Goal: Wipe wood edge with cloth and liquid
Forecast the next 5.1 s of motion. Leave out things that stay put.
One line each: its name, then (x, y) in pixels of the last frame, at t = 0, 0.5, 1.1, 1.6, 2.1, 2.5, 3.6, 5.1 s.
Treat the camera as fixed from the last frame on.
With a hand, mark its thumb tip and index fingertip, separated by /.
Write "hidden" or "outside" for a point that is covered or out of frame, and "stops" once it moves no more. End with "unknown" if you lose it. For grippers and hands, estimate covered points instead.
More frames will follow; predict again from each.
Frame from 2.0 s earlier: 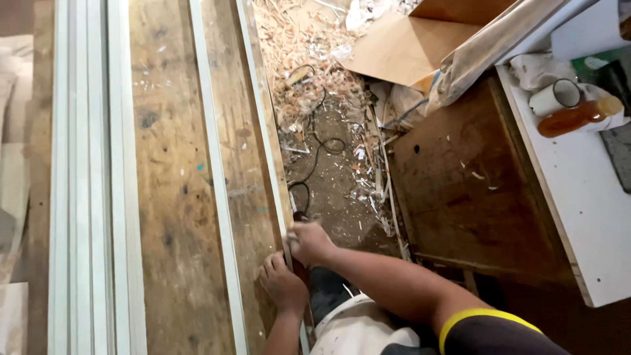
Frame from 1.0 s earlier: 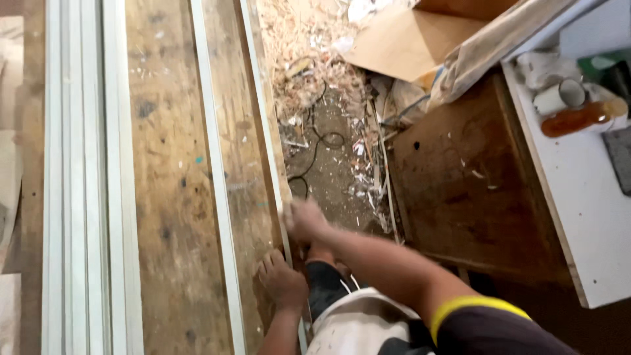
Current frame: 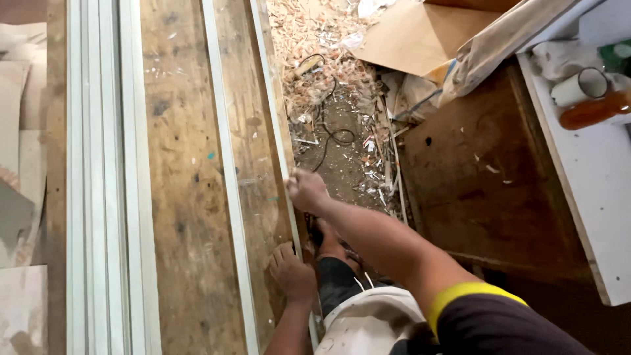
small white cloth wad: (291, 180) (290, 185) (296, 209) (297, 211) (297, 210) (289, 171) (305, 231) (313, 250)
left hand: (303, 248)/(291, 246) (301, 250)/(291, 249) (303, 249)/(291, 250) (302, 248)/(292, 247) (294, 256)/(291, 248) (302, 246)/(292, 246) (302, 248)/(293, 243) (302, 222)/(295, 227)
right hand: (287, 182)/(290, 188) (287, 188)/(289, 190) (290, 203)/(293, 204) (291, 209)/(293, 206) (294, 208)/(290, 209) (286, 177)/(286, 182) (301, 231)/(302, 233) (306, 259)/(308, 256)

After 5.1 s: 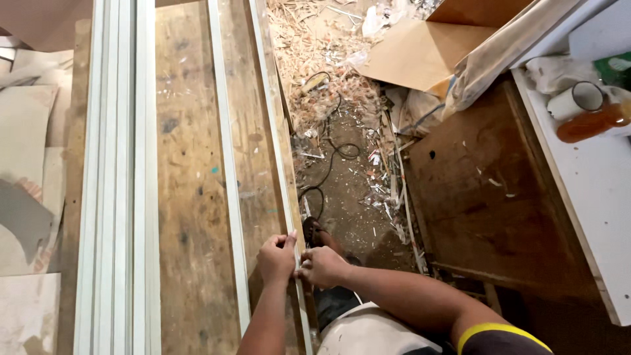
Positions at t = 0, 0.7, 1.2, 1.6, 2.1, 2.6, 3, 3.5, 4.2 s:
left hand: (295, 234)/(290, 239) (295, 228)/(292, 237) (295, 233)/(289, 238) (292, 218)/(288, 238) (294, 229)/(292, 235) (271, 212)/(280, 228) (296, 239)/(289, 234) (276, 196)/(282, 216) (311, 240)/(291, 219)

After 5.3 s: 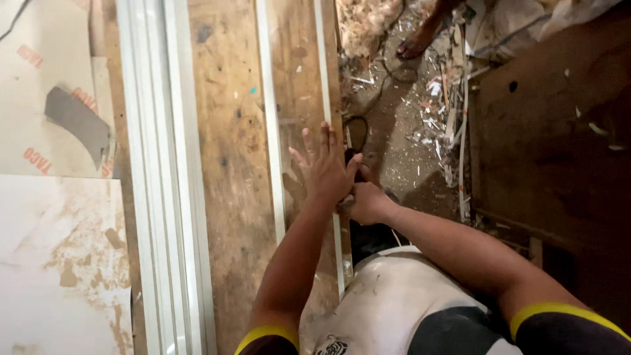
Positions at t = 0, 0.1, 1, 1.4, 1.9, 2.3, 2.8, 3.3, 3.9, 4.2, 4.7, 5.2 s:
left hand: (363, 155)/(331, 127) (363, 151)/(330, 123) (351, 138)/(318, 110) (355, 152)/(334, 121) (352, 137)/(323, 111) (344, 153)/(324, 127) (352, 146)/(322, 120) (352, 167)/(327, 142) (347, 159)/(324, 133) (347, 159)/(324, 123) (345, 159)/(327, 131) (356, 158)/(329, 126)
right hand: (342, 199)/(351, 209) (343, 197)/(352, 206) (333, 205)/(334, 180) (336, 193)/(344, 182) (327, 205)/(341, 201) (332, 203)/(339, 203) (333, 201)/(344, 204) (341, 199)/(336, 195) (334, 204)/(339, 201) (330, 209)/(334, 204) (334, 204)/(336, 202) (333, 202)/(338, 195)

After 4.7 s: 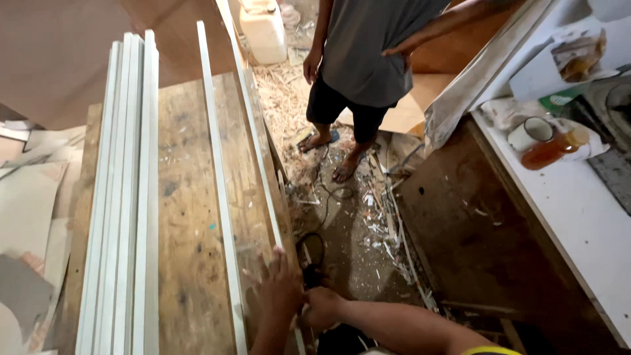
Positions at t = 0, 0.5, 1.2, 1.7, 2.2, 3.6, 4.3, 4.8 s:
small white cloth wad: hidden hidden hidden hidden hidden hidden (309, 309) (315, 265)
left hand: (300, 275)/(281, 253) (308, 272)/(281, 249) (307, 281)/(282, 259) (304, 286)/(284, 261) (289, 276)/(288, 281) (310, 286)/(289, 268) (309, 276)/(285, 255) (309, 294)/(288, 273)
right hand: (296, 322)/(299, 320) (295, 320)/(300, 312) (303, 314)/(311, 318) (307, 314)/(314, 318) (302, 312)/(301, 316) (309, 316)/(314, 318) (301, 321)/(312, 320) (321, 267)/(323, 274)

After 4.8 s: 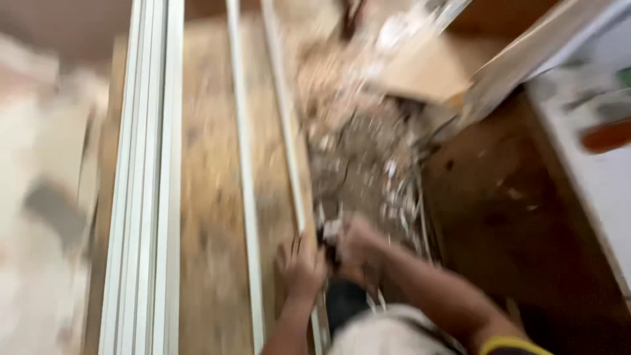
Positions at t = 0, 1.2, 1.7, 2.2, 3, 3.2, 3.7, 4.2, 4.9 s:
small white cloth wad: (331, 230) (305, 239) (300, 216) (304, 206) (307, 239) (305, 211) (304, 230) (302, 215) (302, 222)
left hand: (322, 256)/(303, 234) (323, 271)/(296, 247) (322, 269)/(295, 249) (322, 269)/(294, 250) (323, 271)/(295, 247) (323, 272)/(297, 250) (326, 268)/(295, 248) (329, 268)/(296, 248) (325, 265)/(296, 249)
right hand: (337, 232)/(338, 239) (303, 240)/(315, 247) (303, 223)/(310, 230) (306, 212)/(311, 212) (301, 240)/(308, 242) (301, 217)/(309, 218) (301, 228)/(309, 232) (301, 221)/(307, 224) (302, 218)/(308, 223)

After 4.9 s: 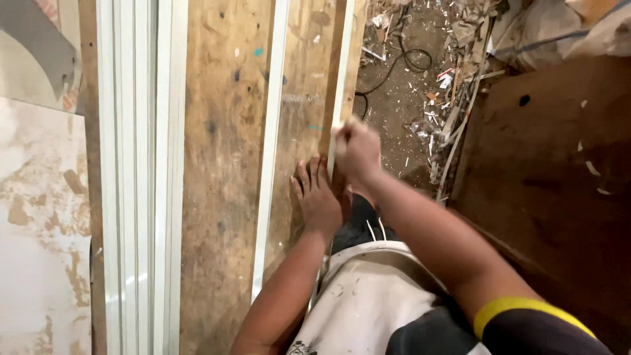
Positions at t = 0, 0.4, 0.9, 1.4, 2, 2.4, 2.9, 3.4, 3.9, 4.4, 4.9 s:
small white cloth wad: (337, 129) (342, 86) (342, 99) (342, 96) (337, 131) (347, 72) (348, 63) (352, 4) (344, 77) outside (353, 52)
left hand: (350, 187)/(322, 160) (351, 186)/(323, 160) (346, 177)/(322, 156) (346, 181)/(323, 159) (346, 185)/(319, 154) (351, 153)/(326, 134) (332, 142)/(328, 106) (340, 130)/(329, 111) (354, 122)/(337, 98) (344, 124)/(322, 113) (357, 123)/(338, 100)
right hand: (338, 124)/(343, 132) (339, 93)/(344, 101) (342, 97)/(349, 104) (343, 109)/(346, 116) (337, 135)/(343, 143) (346, 69)/(356, 75) (344, 72)/(352, 78) (355, 17)/(353, 23) (351, 79)/(351, 78) outside/(356, 8) (352, 50)/(352, 63)

